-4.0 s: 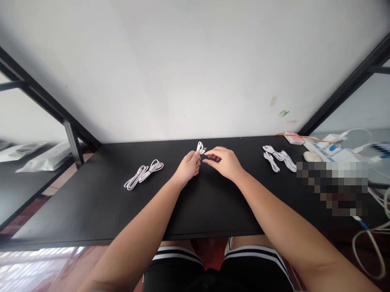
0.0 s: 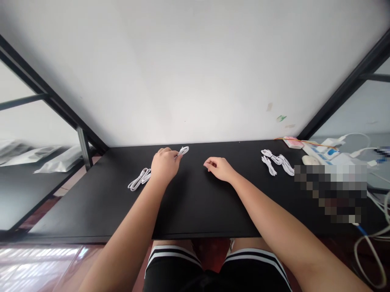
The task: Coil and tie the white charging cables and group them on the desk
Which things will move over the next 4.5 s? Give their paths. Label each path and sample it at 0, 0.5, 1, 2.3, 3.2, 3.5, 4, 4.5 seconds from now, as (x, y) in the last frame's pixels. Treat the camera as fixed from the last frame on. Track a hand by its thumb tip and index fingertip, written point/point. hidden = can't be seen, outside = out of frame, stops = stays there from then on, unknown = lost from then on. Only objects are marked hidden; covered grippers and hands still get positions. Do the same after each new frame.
white charging cable: (182, 152) (166, 168) (163, 170) stops
white charging cable: (269, 165) (269, 165) (269, 165) (267, 164) (205, 159) (203, 159) stops
left hand: (181, 156)/(179, 159) (164, 173)/(163, 173) (203, 159)/(201, 151) unknown
right hand: (206, 165)/(206, 169) (206, 165)/(207, 169) (211, 162)/(210, 164) (266, 167)/(265, 162) (207, 160)/(207, 158) (207, 160)/(206, 159) (207, 160)/(206, 160) (209, 162)/(205, 164)

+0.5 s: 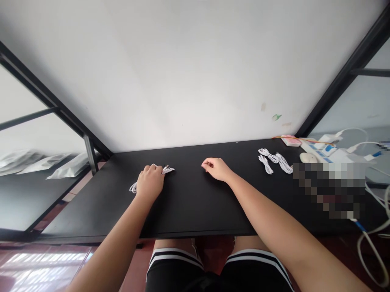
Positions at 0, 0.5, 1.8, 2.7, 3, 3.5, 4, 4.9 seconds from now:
white charging cable: (266, 164) (266, 164) (264, 162) (202, 160) stops
left hand: (163, 175)/(162, 174) (200, 160)/(198, 153) unknown
right hand: (203, 166)/(204, 170) (208, 162)/(208, 165) (263, 165)/(262, 161) (204, 160)/(205, 158) (204, 161)/(204, 160) stops

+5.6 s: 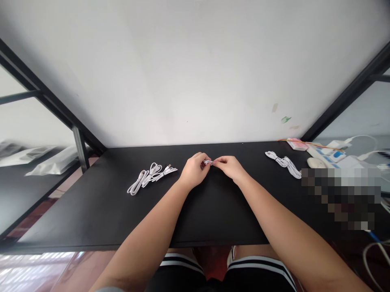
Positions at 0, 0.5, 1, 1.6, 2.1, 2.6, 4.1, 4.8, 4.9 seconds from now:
left hand: (210, 163)/(211, 163) (211, 164)/(212, 164) (211, 164)/(211, 165) (208, 162)/(207, 162) (209, 162)/(208, 162) (211, 165)/(208, 164) (211, 161)/(206, 160) (206, 155)/(204, 158) (206, 155)/(203, 157)

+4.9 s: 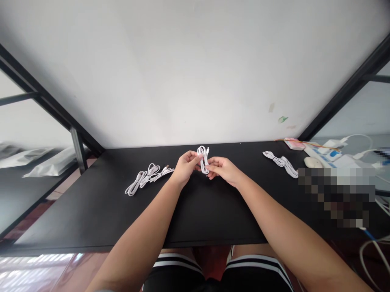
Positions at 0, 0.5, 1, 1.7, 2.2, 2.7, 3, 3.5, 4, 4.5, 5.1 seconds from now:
white charging cable: (204, 160) (206, 164) (207, 165) (208, 164) (208, 164) (211, 159) (211, 168) (209, 167) (209, 168) (207, 163) (207, 164)
left hand: (203, 155)/(200, 157) (207, 160)/(208, 161) (207, 160)/(207, 158) (200, 152)/(205, 155) (190, 146)/(194, 151) (170, 139)/(183, 142) (197, 150)/(205, 152) (195, 150)/(204, 150) (195, 151)/(206, 152) (185, 146)/(188, 157) (187, 147)/(189, 155)
right hand: (204, 167)/(205, 166) (208, 159)/(207, 162) (208, 159)/(208, 161) (211, 154)/(209, 159) (229, 145)/(220, 148) (264, 135)/(250, 135) (234, 140)/(226, 151) (222, 149)/(212, 153) (221, 150)/(211, 155) (224, 146)/(224, 158) (223, 148)/(216, 150)

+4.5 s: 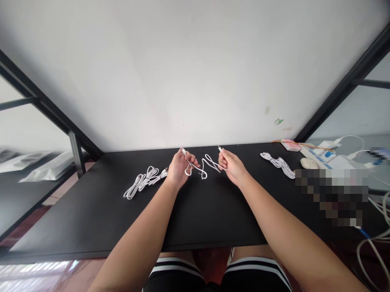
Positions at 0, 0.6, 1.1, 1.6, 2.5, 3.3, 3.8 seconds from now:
white charging cable: (205, 165) (205, 166) (207, 164) (209, 165) (207, 167) (208, 173) (206, 172)
left hand: (183, 148)/(186, 160) (185, 150)/(188, 158) (190, 150)/(195, 154) (195, 153)/(199, 155) (188, 160)/(187, 156) (201, 167)/(194, 166) (206, 168)/(196, 170)
right hand: (222, 148)/(222, 160) (221, 150)/(214, 153) (220, 150)/(214, 153) (221, 150)/(214, 153) (220, 157)/(217, 155) (216, 159)/(213, 161) (208, 168)/(210, 165)

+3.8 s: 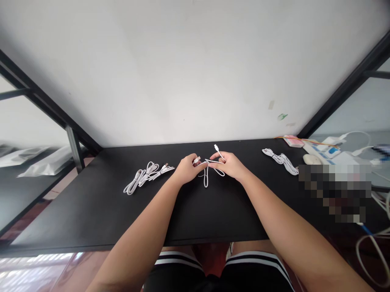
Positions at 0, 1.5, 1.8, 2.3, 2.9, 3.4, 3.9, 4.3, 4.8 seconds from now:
left hand: (208, 164)/(197, 166) (202, 157)/(193, 163) (201, 154)/(195, 158) (206, 156)/(202, 163) (206, 157)/(199, 168) (209, 158)/(206, 170) (211, 164)/(202, 171) stops
right hand: (209, 164)/(211, 161) (209, 158)/(210, 166) (208, 160)/(209, 167) (207, 164)/(208, 170) (205, 172)/(207, 174) (205, 174)/(207, 174) (204, 174)/(209, 178) stops

